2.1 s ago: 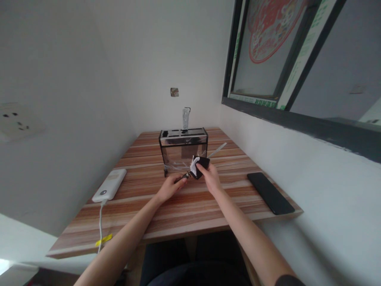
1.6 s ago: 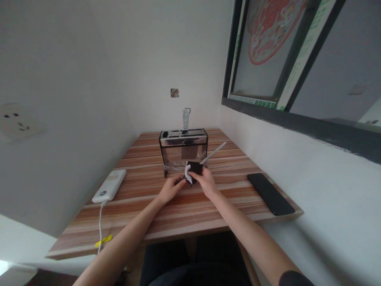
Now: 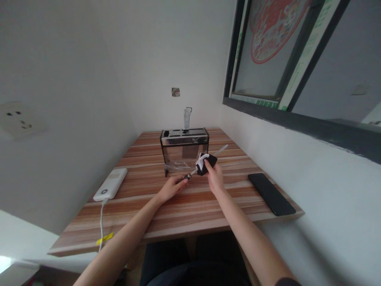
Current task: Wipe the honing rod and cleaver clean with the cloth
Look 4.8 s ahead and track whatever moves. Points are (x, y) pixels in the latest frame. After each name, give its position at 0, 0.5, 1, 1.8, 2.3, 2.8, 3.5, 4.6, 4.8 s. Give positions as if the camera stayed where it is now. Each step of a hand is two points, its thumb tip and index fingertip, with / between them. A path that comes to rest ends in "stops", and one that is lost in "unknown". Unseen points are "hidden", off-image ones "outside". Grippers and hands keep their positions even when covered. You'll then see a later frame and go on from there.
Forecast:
honing rod with black handle: (195, 171) (206, 160) (200, 170) (202, 173) (196, 170) (205, 161) (200, 169) (200, 171) (198, 169)
black and white cloth: (206, 163) (195, 170) (215, 160) (230, 158) (209, 162) (194, 171) (216, 160) (229, 157) (231, 157)
left hand: (189, 180)/(187, 185) (189, 178)/(187, 184) (190, 181)/(186, 187) (191, 184)/(185, 190) (188, 180)/(186, 186) (188, 179)/(187, 184) (188, 181)/(188, 184) (186, 180)/(186, 178) (183, 176)/(182, 174)
right hand: (205, 160)/(202, 158) (192, 169)/(192, 166) (216, 156)/(214, 154) (234, 154)/(232, 153) (210, 158)/(206, 157) (190, 171)/(189, 168) (216, 156)/(216, 153) (233, 154)/(231, 152) (234, 154)/(232, 152)

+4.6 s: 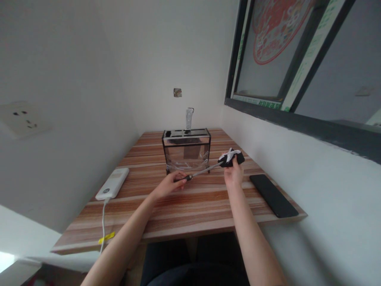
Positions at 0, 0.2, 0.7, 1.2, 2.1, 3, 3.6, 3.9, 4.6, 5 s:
honing rod with black handle: (202, 172) (200, 169) (197, 167) (195, 167) (187, 152) (167, 55) (169, 69) (179, 80) (179, 93) (184, 106)
black and white cloth: (231, 158) (232, 158) (232, 158) (235, 158) (208, 180) (206, 185) (208, 187) stops
left hand: (188, 180)/(187, 178) (184, 177)/(183, 175) (181, 173)/(179, 171) (179, 172)/(178, 170) (163, 159)/(162, 160) outside outside/(160, 2) (180, 29)/(174, 31) (180, 51)/(175, 54) (187, 67)/(180, 71)
right hand: (235, 154)/(233, 152) (236, 155)/(233, 153) (236, 154)/(233, 152) (238, 156)/(236, 154) (210, 178)/(209, 173) (213, 186)/(207, 180) (223, 188)/(214, 182) (220, 182)/(213, 181) (215, 178)/(212, 179) (214, 178)/(212, 180)

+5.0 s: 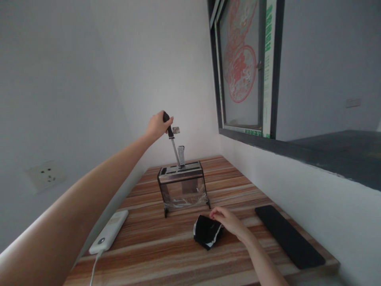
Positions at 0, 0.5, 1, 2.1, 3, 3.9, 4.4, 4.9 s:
honing rod with black handle: (174, 146) (179, 158) (179, 164) (178, 161) (180, 167) stops
left hand: (173, 119)/(168, 122) (180, 138)/(175, 138) (179, 146)/(175, 146) (178, 142)/(178, 139) (179, 152)/(178, 148) (180, 158)/(178, 150) stops

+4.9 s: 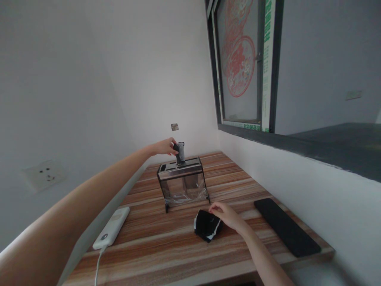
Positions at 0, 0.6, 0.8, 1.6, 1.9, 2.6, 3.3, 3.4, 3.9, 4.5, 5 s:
steel cleaver: (189, 178) (189, 178) (189, 178) (189, 178) (192, 177) (191, 174) (191, 143) (190, 140) (188, 119) (164, 151) (214, 211)
left hand: (179, 155)/(177, 147) (179, 155)/(178, 147) (179, 156)/(179, 147) (182, 153)/(186, 149) (181, 155)/(183, 151) (180, 152)/(182, 149) (173, 122)/(174, 122) (173, 117)/(172, 116) (160, 96)/(159, 90) (156, 153)/(156, 147) (174, 230)/(177, 222)
right hand: (211, 210)/(209, 213) (211, 210)/(209, 213) (211, 210)/(209, 213) (211, 211)/(209, 214) (211, 212)/(208, 214) (212, 212)/(208, 214) (212, 212)/(208, 215) (212, 212)/(208, 214) (211, 211)/(208, 214) (188, 232)/(181, 220) (179, 234)/(178, 214)

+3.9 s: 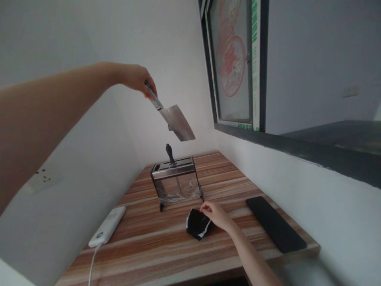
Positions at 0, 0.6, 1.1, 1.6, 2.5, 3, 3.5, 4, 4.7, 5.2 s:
black and white cloth: (199, 224) (199, 224) (199, 224) (199, 224) (199, 224) (199, 224) (199, 224) (202, 225) (207, 227) (181, 231)
steel cleaver: (175, 120) (155, 150) (207, 209) (205, 212) (191, 219) (177, 229) (171, 241) (179, 232) (182, 233) (187, 214)
left hand: (150, 98)/(149, 92) (144, 154)/(145, 148) (163, 228)/(165, 220) (169, 261)/(169, 241) (168, 262)/outside (151, 271)/outside outside (163, 275)/(164, 285) (168, 277)/outside (178, 280)/outside
right hand: (203, 210)/(200, 213) (177, 230)/(171, 219) (165, 231)/(168, 213) (168, 236)/(163, 234) (161, 272)/(158, 257) outside/(146, 271) (217, 222)/(218, 221) (203, 223)/(211, 222) (217, 216)/(221, 210) (177, 233)/(177, 220)

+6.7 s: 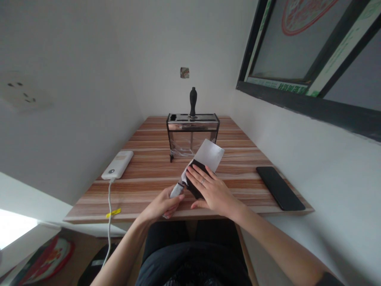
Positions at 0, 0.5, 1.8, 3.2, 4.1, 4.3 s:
black and white cloth: (198, 178) (198, 178) (195, 175) (187, 175) (203, 145) (198, 154)
steel cleaver: (202, 158) (203, 157) (200, 156) (197, 158) (192, 170) (189, 173)
right hand: (189, 207)/(185, 173) (200, 188)/(186, 175) (194, 191)/(183, 176) (185, 191)/(174, 176) (199, 156)/(193, 141) (194, 167)/(188, 152)

